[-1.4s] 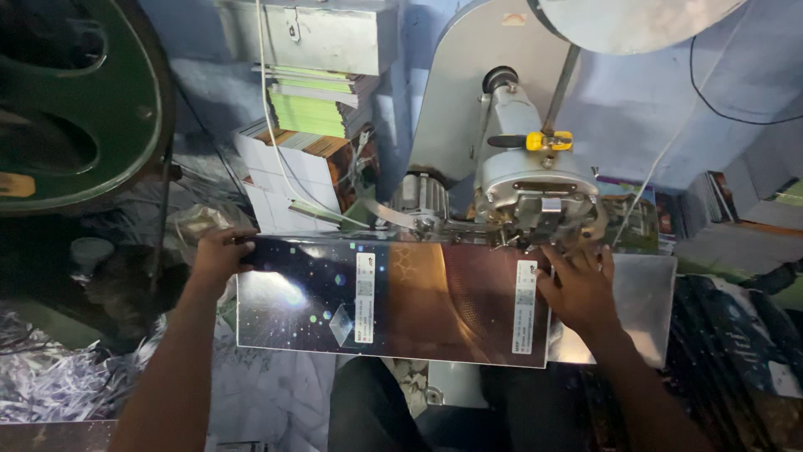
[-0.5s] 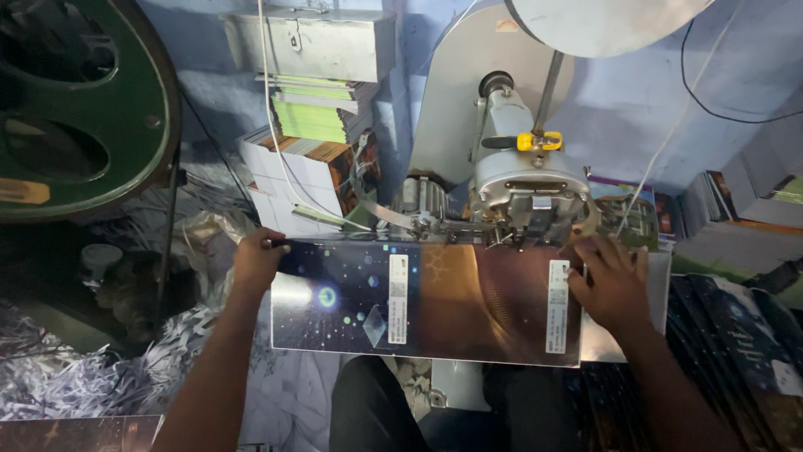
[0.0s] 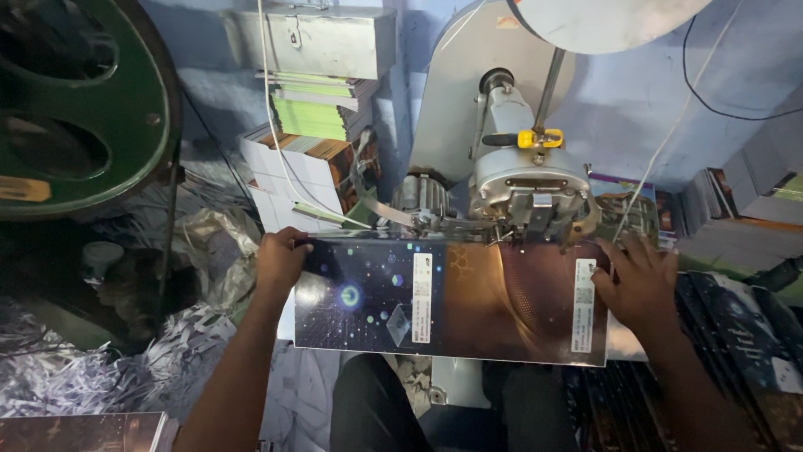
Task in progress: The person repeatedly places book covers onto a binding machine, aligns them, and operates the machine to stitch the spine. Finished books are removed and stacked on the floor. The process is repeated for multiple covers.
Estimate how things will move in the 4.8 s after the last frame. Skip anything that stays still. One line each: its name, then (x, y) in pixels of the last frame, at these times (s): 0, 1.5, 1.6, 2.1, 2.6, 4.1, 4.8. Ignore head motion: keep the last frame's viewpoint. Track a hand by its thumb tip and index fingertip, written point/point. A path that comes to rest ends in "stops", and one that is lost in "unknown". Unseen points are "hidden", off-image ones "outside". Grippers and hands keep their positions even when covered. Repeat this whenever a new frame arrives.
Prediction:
long blue and brown notebook: (448, 301) (510, 302) (518, 304) (538, 304) (551, 306) (624, 308) (653, 310)
left hand: (309, 247)/(302, 235) (366, 252)/(348, 234) (370, 255)/(359, 237) (386, 261)/(383, 251) (398, 262)/(401, 258) (459, 288)/(467, 262) (486, 295)/(494, 264)
right hand: (597, 276)/(604, 242) (533, 269)/(539, 238) (524, 271)/(533, 250) (546, 272)/(559, 245) (531, 273)/(539, 245) (516, 273)/(531, 241) (543, 273)/(564, 239)

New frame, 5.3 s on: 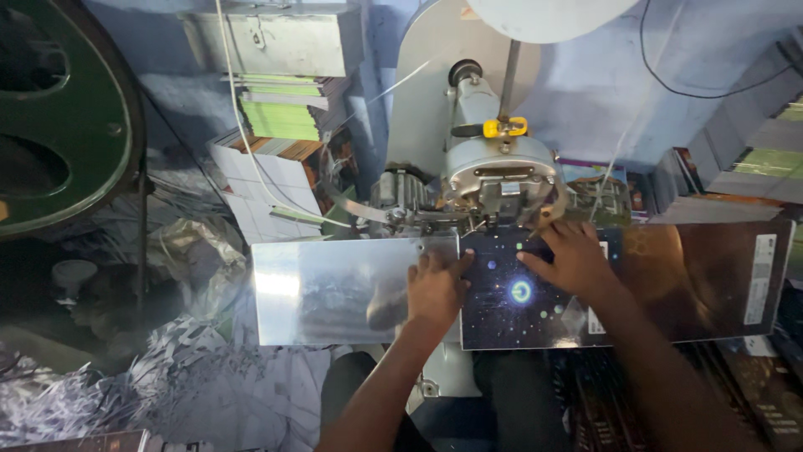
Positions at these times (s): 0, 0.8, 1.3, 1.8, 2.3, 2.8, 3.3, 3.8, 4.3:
long blue and brown notebook: (624, 285) (648, 286) (699, 297) (800, 357) outside outside outside (787, 362) (787, 362)
left hand: (466, 284)/(471, 252) (464, 284)/(474, 254) (464, 289)/(476, 260) (466, 288)/(476, 260) (468, 288)/(474, 263) (470, 290)/(479, 261) (466, 289)/(474, 260) (437, 279)/(441, 274) (393, 285)/(391, 279)
right hand: (524, 260)/(536, 226) (628, 263)/(607, 214) (695, 278)/(697, 254) (800, 344)/outside outside (763, 346)/(770, 316) (656, 296)/(672, 253) (521, 293)/(514, 262) (427, 287)/(423, 254)

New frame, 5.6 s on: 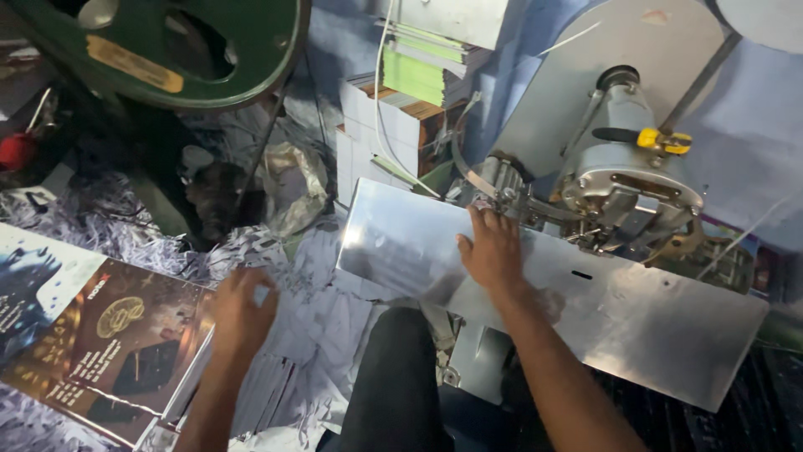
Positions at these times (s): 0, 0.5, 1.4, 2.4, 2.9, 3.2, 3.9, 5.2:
long blue and brown notebook: (60, 314) (66, 315) (79, 330) (160, 326) (210, 325) (225, 320) (219, 320) (309, 271)
left hand: (274, 292)/(267, 283) (221, 380)/(173, 342) (218, 372)/(199, 347) (325, 363)/(286, 325) (301, 283)/(296, 257) (312, 278)/(308, 260) (298, 275)/(290, 263) (216, 218)/(194, 204)
right hand: (457, 237)/(471, 205) (456, 239)/(470, 205) (448, 247)/(463, 211) (311, 327)/(307, 311) (352, 310)/(344, 292) (363, 305)/(360, 291) (360, 321)/(360, 312) (482, 303)/(474, 299)

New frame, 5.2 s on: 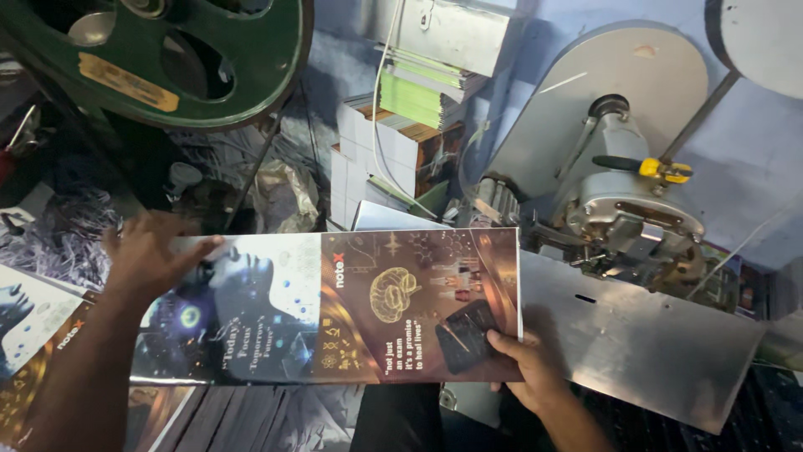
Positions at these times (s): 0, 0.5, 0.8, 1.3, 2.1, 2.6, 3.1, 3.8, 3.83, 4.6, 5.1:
long blue and brown notebook: (321, 308) (339, 280) (330, 274) (317, 296) (322, 306) (301, 248) (309, 215) (376, 255) (379, 257) (443, 286) (457, 292)
left hand: (215, 245)/(191, 230) (137, 276)/(155, 283) (104, 298)/(108, 275) (99, 249)/(94, 225) (135, 232)/(131, 206) (77, 167)/(73, 149) (107, 119)/(105, 97) (254, 167)/(252, 152) (258, 170)/(256, 155) (326, 205)/(327, 188) (338, 212)/(343, 195)
right hand: (495, 335)/(485, 330) (514, 328)/(507, 318) (512, 319)/(504, 316) (561, 281)/(487, 313) (536, 314)/(508, 320) (499, 313)/(484, 302) (487, 276)/(469, 269) (526, 276)/(527, 286) (528, 276)/(531, 288) (601, 295)/(612, 314) (621, 309)/(635, 278)

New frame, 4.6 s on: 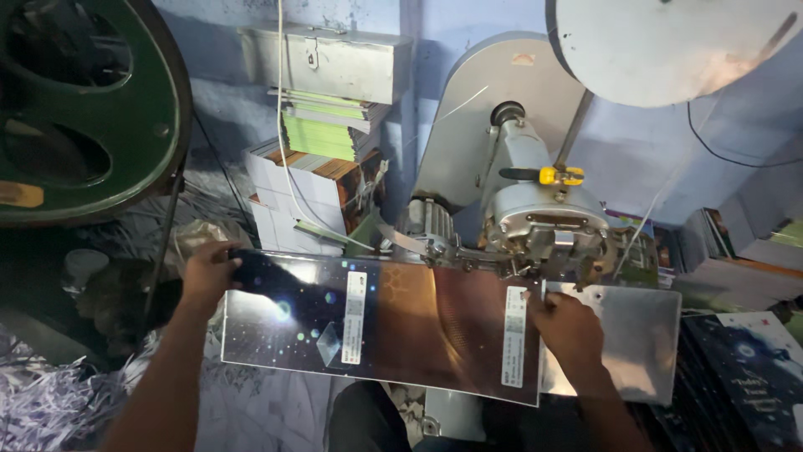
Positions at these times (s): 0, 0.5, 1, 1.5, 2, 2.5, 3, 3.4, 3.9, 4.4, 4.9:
long blue and brown notebook: (378, 321) (392, 325) (395, 325) (424, 329) (451, 332) (465, 332) (498, 334) (505, 334) (530, 339) (545, 341) (574, 346)
left hand: (240, 263)/(239, 245) (255, 267)/(257, 248) (256, 267)/(256, 249) (281, 272)/(279, 252) (309, 274)/(308, 254) (320, 276)/(318, 256) (351, 277)/(348, 257) (357, 278)/(353, 256) (376, 286)/(378, 276) (394, 288)/(397, 284) (420, 292)/(424, 288)
right hand: (525, 297)/(540, 311) (545, 306)/(551, 274) (549, 307)/(557, 275) (579, 306)/(590, 279) (607, 309)/(613, 277) (597, 302)/(616, 275) (556, 305)/(566, 273) (562, 303)/(572, 284) (542, 302)/(550, 275) (559, 306)/(568, 283) (534, 303)/(543, 271)

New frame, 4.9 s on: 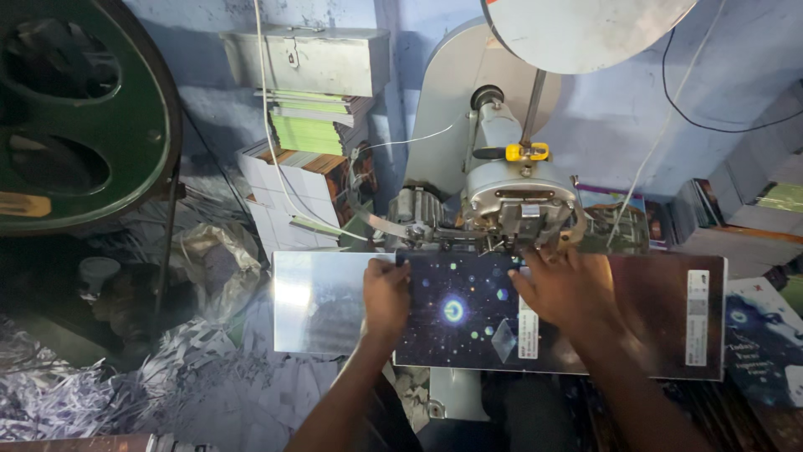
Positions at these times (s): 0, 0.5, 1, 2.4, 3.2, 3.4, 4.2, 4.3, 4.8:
long blue and brown notebook: (555, 314) (577, 313) (586, 312) (637, 318) (645, 318) (667, 320) (758, 373) (776, 377) outside
left hand: (406, 272)/(409, 268) (425, 276)/(431, 265) (433, 275)/(440, 266) (479, 292)/(482, 273) (481, 299)/(486, 268) (474, 299)/(484, 266) (477, 302)/(489, 267) stops
right hand: (515, 276)/(524, 245) (527, 275)/(544, 240) (537, 275)/(553, 249) (544, 281)/(555, 255) (631, 301)/(619, 250) (651, 299)/(635, 256) (771, 360)/(783, 351) (785, 370)/(797, 366) outside

